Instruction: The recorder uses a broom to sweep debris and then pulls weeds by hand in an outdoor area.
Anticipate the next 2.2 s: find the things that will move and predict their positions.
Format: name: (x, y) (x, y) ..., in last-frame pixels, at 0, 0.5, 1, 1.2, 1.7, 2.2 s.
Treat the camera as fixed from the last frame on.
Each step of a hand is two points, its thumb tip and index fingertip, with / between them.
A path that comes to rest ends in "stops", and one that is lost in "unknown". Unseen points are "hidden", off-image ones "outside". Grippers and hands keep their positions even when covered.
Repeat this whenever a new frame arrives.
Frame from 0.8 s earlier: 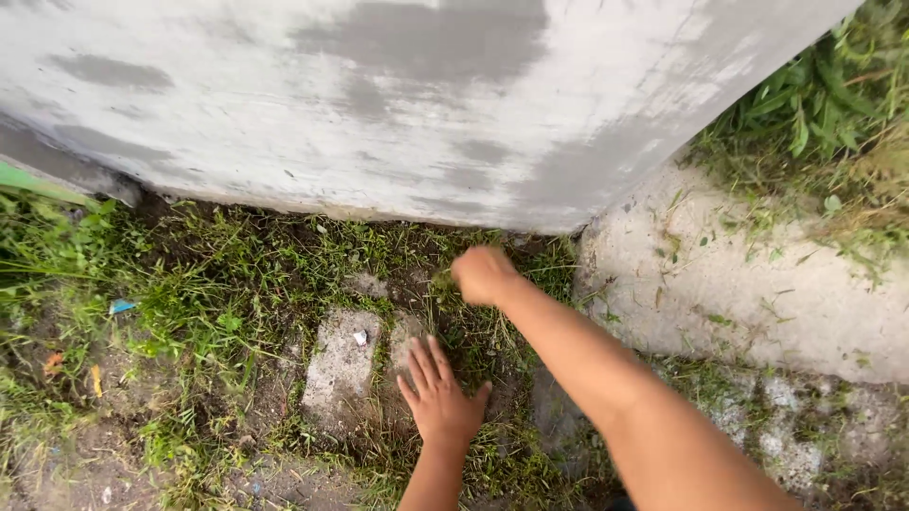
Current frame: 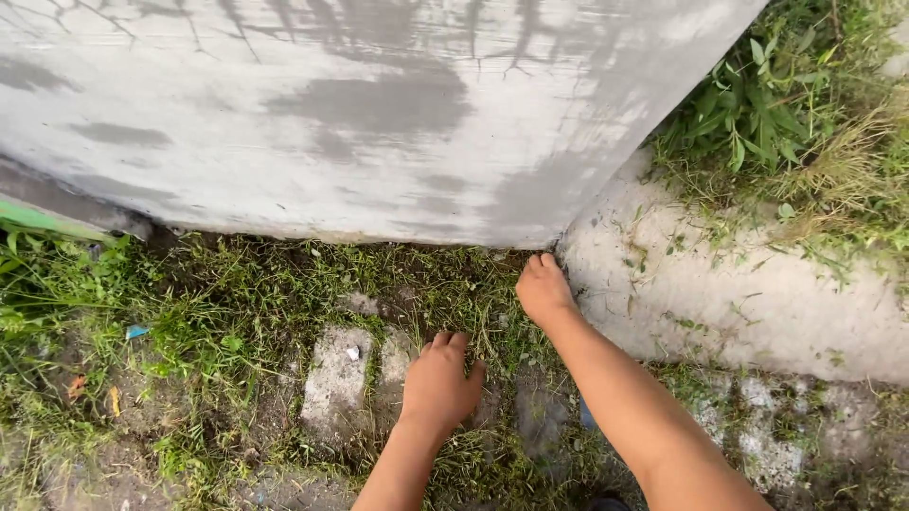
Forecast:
handful of green weeds: (537, 260) (495, 301) (487, 327) (508, 313) (545, 260) (472, 326)
left hand: (478, 366)/(462, 337) (507, 386)/(490, 367) (500, 374)/(492, 342) (510, 374)/(494, 355) (485, 389)/(467, 361) (494, 375)/(482, 351)
right hand: (539, 292)/(541, 281) (489, 301)/(524, 320) (490, 334)/(501, 343) (516, 330)/(515, 333) (539, 278)/(538, 292) (489, 334)/(498, 334)

